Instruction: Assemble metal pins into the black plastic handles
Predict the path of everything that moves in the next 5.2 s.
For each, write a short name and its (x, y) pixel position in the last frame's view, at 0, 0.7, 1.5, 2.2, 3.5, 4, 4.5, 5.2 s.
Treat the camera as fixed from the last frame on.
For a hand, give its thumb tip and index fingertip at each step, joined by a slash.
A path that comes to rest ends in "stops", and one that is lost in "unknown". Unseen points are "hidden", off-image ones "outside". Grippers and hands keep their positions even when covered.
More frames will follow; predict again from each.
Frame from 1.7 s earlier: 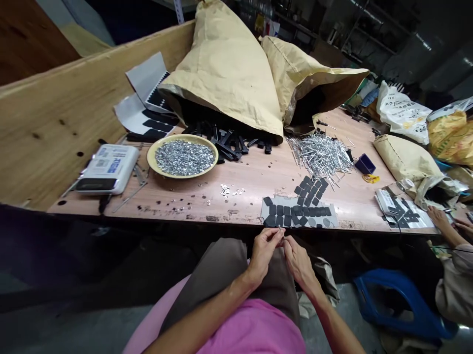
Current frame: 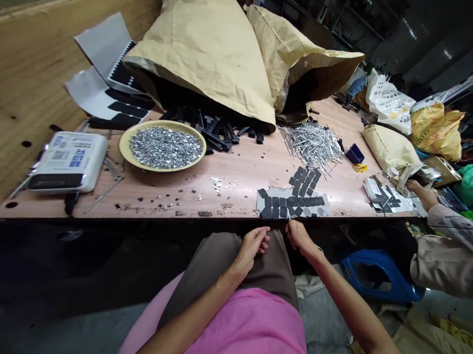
black plastic handle with metal pin: (290, 228) (307, 255) hidden hidden hidden hidden hidden hidden
bunch of black plastic handles: hidden hidden (212, 122) (251, 141) (268, 182) (252, 170) (255, 175) (255, 168)
black plastic handle: hidden hidden hidden hidden hidden (270, 147) (281, 153) hidden
left hand: (269, 228)/(270, 230) (278, 215)/(280, 215) (233, 149)/(224, 138) (246, 149)/(246, 147) (275, 173)/(272, 184) (267, 168)/(264, 170) (272, 170)/(272, 173) (269, 167)/(266, 165)
right hand: (288, 225)/(283, 235) (305, 249)/(302, 246) (205, 114)/(201, 103) (259, 139)/(251, 132) (274, 164)/(269, 156) (271, 156)/(271, 147) (280, 158)/(279, 155) (286, 156)/(282, 151)

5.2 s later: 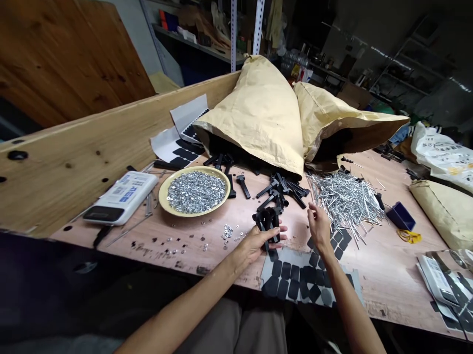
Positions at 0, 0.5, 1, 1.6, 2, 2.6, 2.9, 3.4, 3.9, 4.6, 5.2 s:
bunch of black plastic handles: (268, 225) (268, 219) (276, 231) (281, 234) (286, 240) (288, 242) (290, 235) (298, 243) (294, 238) (288, 229) (286, 228)
metal pin: hidden hidden hidden hidden hidden hidden (333, 225) (311, 232) hidden hidden hidden
left hand: (283, 228)/(281, 223) (285, 225)/(281, 221) (293, 239)/(289, 233) (285, 242)/(280, 237) (285, 245)/(286, 242) (299, 248)/(293, 237) (299, 246)/(296, 238) (299, 252)/(299, 245) (300, 243)/(297, 236) (298, 243)/(296, 228) (298, 239)/(295, 227)
right hand: (305, 213)/(302, 206) (287, 226)/(284, 223) (331, 223)/(329, 226) (316, 226)/(311, 226) (308, 233)/(303, 235) (333, 228)/(327, 232) (337, 220)/(345, 205) (316, 228)/(313, 219) (317, 209)/(317, 213) (315, 220)/(316, 224) (319, 211)/(318, 206)

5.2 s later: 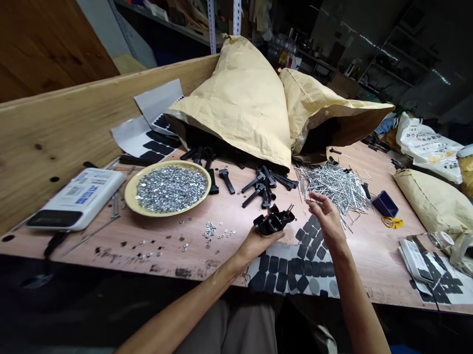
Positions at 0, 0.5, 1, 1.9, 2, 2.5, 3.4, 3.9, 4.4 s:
bunch of black plastic handles: (273, 220) (268, 211) (277, 215) (278, 218) (279, 218) (278, 215) (283, 212) (284, 211) (292, 221)
metal pin: hidden hidden (299, 204) (293, 215) (292, 212) (291, 209) hidden hidden hidden
metal pin: hidden hidden hidden hidden hidden hidden hidden (334, 198) (303, 223)
left hand: (285, 231)/(283, 219) (280, 222)/(279, 213) (283, 230)/(283, 222) (287, 232)/(287, 223) (287, 233)/(287, 224) (287, 230)/(287, 222) (296, 228)/(293, 219) (286, 226)/(283, 220) (285, 233)/(283, 224)
right hand: (307, 201)/(306, 197) (303, 195)/(301, 194) (298, 203)/(306, 190) (290, 216)/(291, 214) (289, 213)/(291, 215) (290, 211)/(290, 214) (319, 203)/(313, 203) (336, 199)/(329, 198) (319, 215)/(310, 212)

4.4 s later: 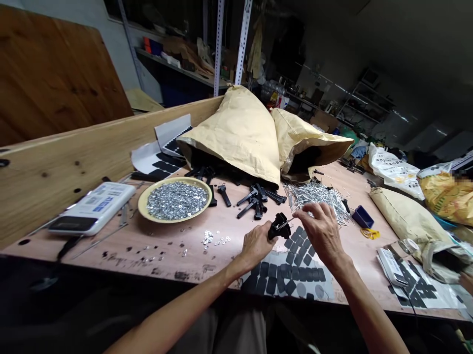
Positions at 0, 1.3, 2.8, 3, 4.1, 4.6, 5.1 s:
bunch of black plastic handles: (279, 227) (291, 220) (293, 221) (292, 219) (271, 212) stops
black plastic handle with metal pin: hidden (277, 226) (264, 208) (261, 207) (191, 290) (177, 310) (188, 294)
left hand: (274, 237)/(272, 231) (284, 230)/(288, 223) (275, 206)/(273, 210) (271, 205)/(269, 214) (237, 297)/(252, 279) (209, 264)/(217, 265) (219, 258)/(230, 253)
right hand: (298, 214)/(292, 214) (283, 216)/(288, 211) (293, 211)/(291, 215) (286, 214)/(288, 217) (247, 285)/(247, 298) (230, 235)/(227, 239) (229, 244)/(237, 240)

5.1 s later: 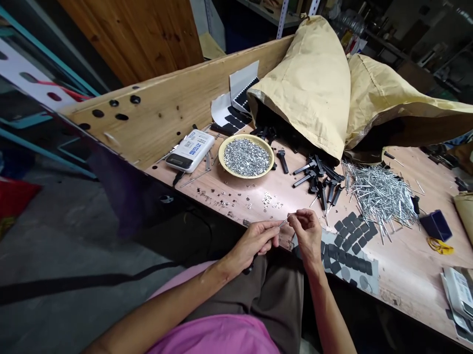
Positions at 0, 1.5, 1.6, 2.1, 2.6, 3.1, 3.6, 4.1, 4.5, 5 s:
black plastic handle with metal pin: (257, 247) (276, 250) (276, 251) (279, 249) (309, 254) (309, 297) (319, 287) (304, 283) (324, 282) (304, 307)
left hand: (285, 228)/(289, 224) (295, 250)/(303, 245) (296, 248)/(303, 246) (297, 244)/(301, 247) (318, 246)/(313, 245) (317, 273)/(315, 277) (293, 236)/(299, 231) (283, 218)/(287, 212) stops
right hand: (291, 216)/(297, 214) (304, 241)/(298, 245) (305, 241)/(298, 242) (309, 236)/(299, 239) (313, 253)/(301, 250) (312, 281)/(298, 281) (321, 282)/(312, 286) (306, 281)/(302, 291) (305, 276)/(301, 289) (303, 281)/(299, 289)

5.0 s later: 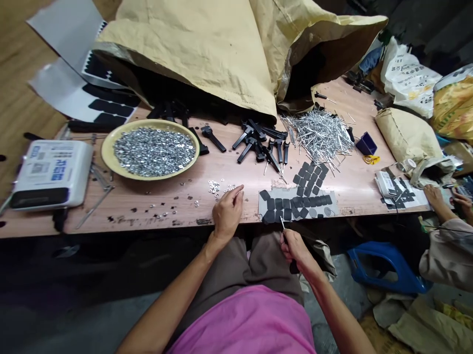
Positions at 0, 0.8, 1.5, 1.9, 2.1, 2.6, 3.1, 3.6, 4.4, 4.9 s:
black plastic handle with metal pin: (289, 249) (304, 250) hidden hidden hidden hidden hidden hidden hidden hidden
black plastic handle with metal pin: hidden (267, 154) (201, 211) (211, 233) (217, 231) (230, 218) (243, 223) (248, 232) (258, 229) (261, 229)
left hand: (240, 192)/(245, 186) (282, 172)/(282, 176) (216, 174)/(217, 178) (229, 194)/(234, 191) (236, 194)/(242, 187) (250, 198)/(255, 190) (262, 215)/(268, 207) (270, 226)/(277, 218) (278, 223)/(281, 217) (281, 220)/(281, 220)
right hand: (282, 232)/(280, 239) (306, 245)/(306, 242) (242, 183)/(235, 181) (238, 177)/(235, 180) (238, 182)/(237, 184) (252, 189)/(249, 188) (265, 208)/(265, 207) (277, 216)/(269, 215) (280, 213)/(277, 218) (281, 205)/(278, 212)

